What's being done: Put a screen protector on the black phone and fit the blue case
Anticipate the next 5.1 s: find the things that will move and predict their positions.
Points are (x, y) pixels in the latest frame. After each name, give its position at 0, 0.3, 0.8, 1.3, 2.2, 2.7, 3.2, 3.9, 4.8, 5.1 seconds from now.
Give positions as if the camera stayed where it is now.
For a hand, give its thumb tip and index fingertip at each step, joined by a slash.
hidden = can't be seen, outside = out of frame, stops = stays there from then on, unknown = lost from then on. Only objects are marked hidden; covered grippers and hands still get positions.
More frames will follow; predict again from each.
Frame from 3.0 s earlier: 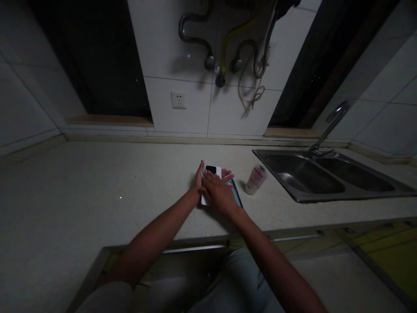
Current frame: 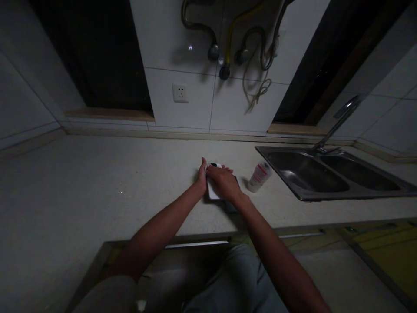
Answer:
smartphone with white back and black screen: (214, 181) (211, 177) (213, 178) (228, 177) (228, 190) (225, 190) (225, 190) (228, 188) (230, 180) (231, 181)
blue patterned phone case: (231, 202) (231, 202) (231, 202) (231, 202) (231, 202) (225, 196) (224, 198) (227, 195) (231, 185) (232, 186)
small white cleaning wipe: (208, 169) (211, 184) (221, 189) (236, 201) hidden hidden hidden hidden hidden (241, 213)
left hand: (204, 157)/(221, 164) (198, 158)/(216, 161) (200, 158)/(216, 164) (222, 167)/(223, 166) (222, 179)/(223, 179) (222, 181)/(219, 177) (222, 182)/(220, 181) (230, 184)/(225, 188) (229, 177)/(226, 180) (229, 178)/(226, 180)
right hand: (212, 178)/(204, 175) (224, 195)/(210, 188) (215, 194)/(218, 185) (238, 184)/(237, 195) (239, 197)/(239, 198) (237, 197)/(234, 197) (233, 196)/(234, 196) (236, 194)/(235, 196) unknown

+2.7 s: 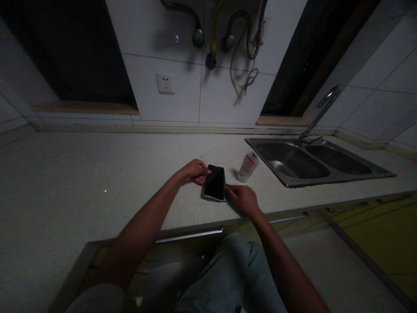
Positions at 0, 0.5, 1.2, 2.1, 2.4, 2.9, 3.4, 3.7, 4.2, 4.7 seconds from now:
smartphone with white back and black screen: (215, 182) (215, 182) (218, 179) (219, 172) (220, 173) (222, 172) (223, 171) (218, 175) (213, 180) (210, 180)
blue patterned phone case: (215, 188) (215, 190) (217, 187) (220, 176) (221, 178) (223, 176) (224, 174) (220, 179) (214, 184) (211, 184)
left hand: (211, 173)/(209, 169) (212, 174)/(210, 174) (220, 176)/(215, 180) (218, 169)/(216, 172) (218, 170)/(216, 172) (224, 178)/(222, 174) (225, 188)/(223, 181) (218, 173)/(217, 179) (210, 166)/(207, 169) (203, 163)/(203, 169)

